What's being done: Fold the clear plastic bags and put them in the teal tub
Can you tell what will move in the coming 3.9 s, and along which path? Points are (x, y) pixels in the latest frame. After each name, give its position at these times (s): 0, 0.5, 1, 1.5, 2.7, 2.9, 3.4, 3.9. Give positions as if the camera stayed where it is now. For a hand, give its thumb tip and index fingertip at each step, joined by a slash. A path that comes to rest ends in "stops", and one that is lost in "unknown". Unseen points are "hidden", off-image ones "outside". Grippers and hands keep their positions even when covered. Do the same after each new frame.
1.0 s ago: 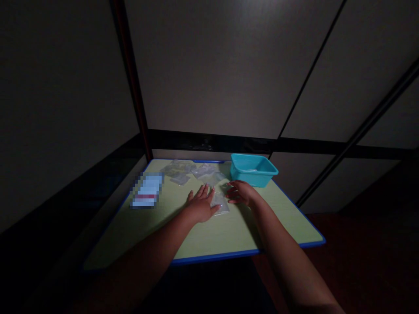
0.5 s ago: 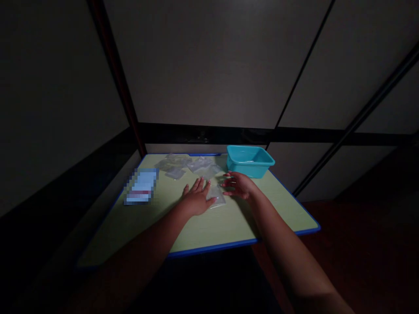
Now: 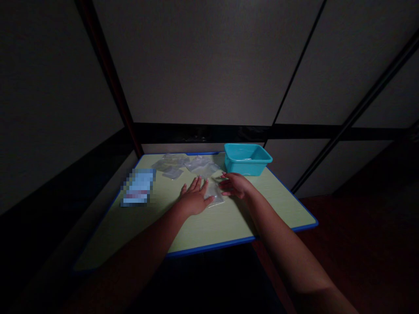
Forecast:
clear plastic bag: (213, 194) (213, 194) (213, 193) (211, 192) (222, 179) (228, 173) (241, 172) (237, 181)
right hand: (223, 173)/(221, 177) (218, 182)/(219, 186) (216, 187)/(219, 193) (213, 182)/(215, 186) (229, 161)/(231, 165) (236, 155)/(236, 160) (249, 154)/(248, 161) (240, 162)/(241, 167)

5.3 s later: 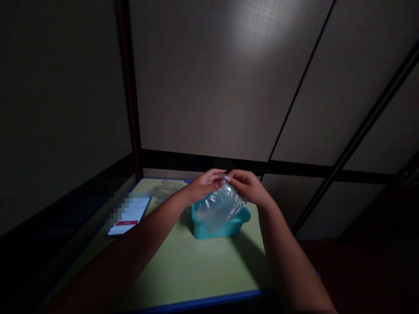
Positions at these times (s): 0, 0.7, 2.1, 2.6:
left hand: (227, 182)/(227, 173) (221, 196)/(222, 194) (208, 209)/(209, 210) (208, 216)/(210, 211)
right hand: (226, 179)/(228, 185) (227, 175)/(229, 181) (224, 203)/(222, 203) (224, 207)/(219, 204)

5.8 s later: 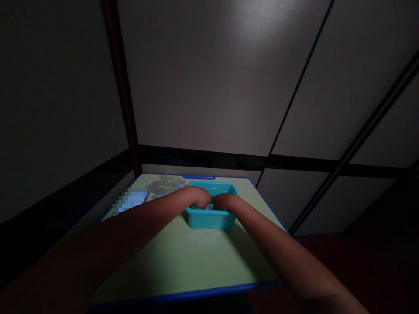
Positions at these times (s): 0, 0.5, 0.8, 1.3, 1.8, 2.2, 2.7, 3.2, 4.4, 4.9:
teal plastic tub: (212, 208) (212, 208) (212, 208) (211, 207) (221, 206) (236, 191) (235, 182) stops
clear plastic bag: (210, 207) (220, 198) (225, 194) (234, 186) stops
clear plastic bag: hidden hidden hidden hidden hidden hidden hidden (182, 202) (196, 211) (206, 193)

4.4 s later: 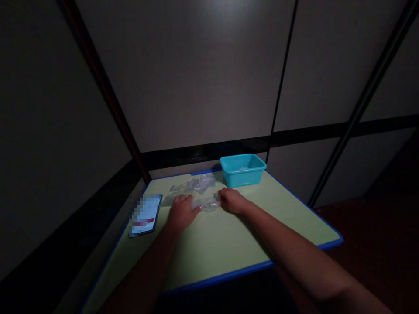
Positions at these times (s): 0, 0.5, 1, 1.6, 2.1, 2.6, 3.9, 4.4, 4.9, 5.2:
clear plastic bag: (209, 203) (215, 184) (229, 173) (228, 174) (227, 176) (225, 176) (224, 179) (224, 179) (224, 178) (212, 192)
clear plastic bag: (195, 205) (195, 211) (194, 208) (195, 197) (195, 202) (199, 205) hidden (189, 187) (186, 193) (186, 193)
left hand: (199, 207)/(194, 200) (198, 209)/(192, 207) (196, 207)/(193, 208) (187, 190)/(187, 196) (178, 183)/(181, 191) (205, 211)/(198, 209) unknown
right hand: (220, 202)/(221, 201) (224, 179)/(229, 182) (234, 170)/(237, 174) (232, 171)/(236, 176) (231, 172)/(235, 177) (232, 173)/(234, 178) (229, 175)/(232, 179) (230, 175)/(233, 179) (230, 175)/(231, 180) (216, 188)/(220, 190)

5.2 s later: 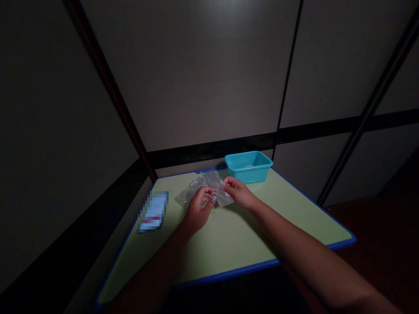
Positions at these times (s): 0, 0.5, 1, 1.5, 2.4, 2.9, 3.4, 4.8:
clear plastic bag: (218, 189) (212, 194) (212, 188) (212, 187) (209, 188) (207, 195) (211, 203) (216, 201)
left hand: (214, 196)/(214, 193) (210, 191)/(211, 194) (203, 187)/(202, 195) (197, 184)/(198, 182) (190, 184)/(193, 186) (186, 179)/(187, 185) (202, 190)/(200, 192) (204, 194)/(203, 194)
right hand: (221, 185)/(225, 188) (215, 192)/(219, 194) (224, 182)/(228, 186) (229, 181)/(229, 183) (226, 182)/(230, 183) (223, 185)/(222, 180) (217, 201)/(212, 189) (231, 174)/(232, 182)

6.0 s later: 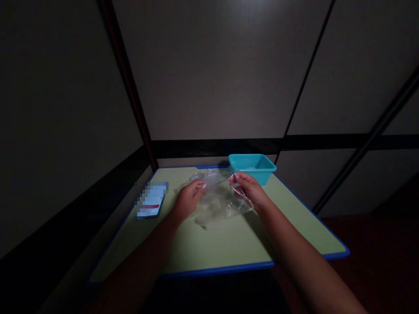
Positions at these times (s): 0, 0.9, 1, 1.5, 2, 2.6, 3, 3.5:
clear plastic bag: (221, 201) (218, 195) (217, 197) (217, 205) (224, 211) (227, 215) (224, 220) (221, 221)
left hand: (204, 187)/(207, 185) (197, 182)/(197, 185) (198, 184)/(196, 185) (195, 185)/(192, 176) (218, 224)/(222, 198) (223, 226)/(227, 204) (221, 236)/(226, 206) (222, 237)/(226, 205)
right hand: (234, 176)/(231, 180) (239, 172)/(238, 176) (239, 172)/(238, 176) (236, 176)/(237, 183) (247, 194)/(248, 197) (243, 209)/(241, 210) (230, 219)/(233, 214) (237, 229)/(235, 231)

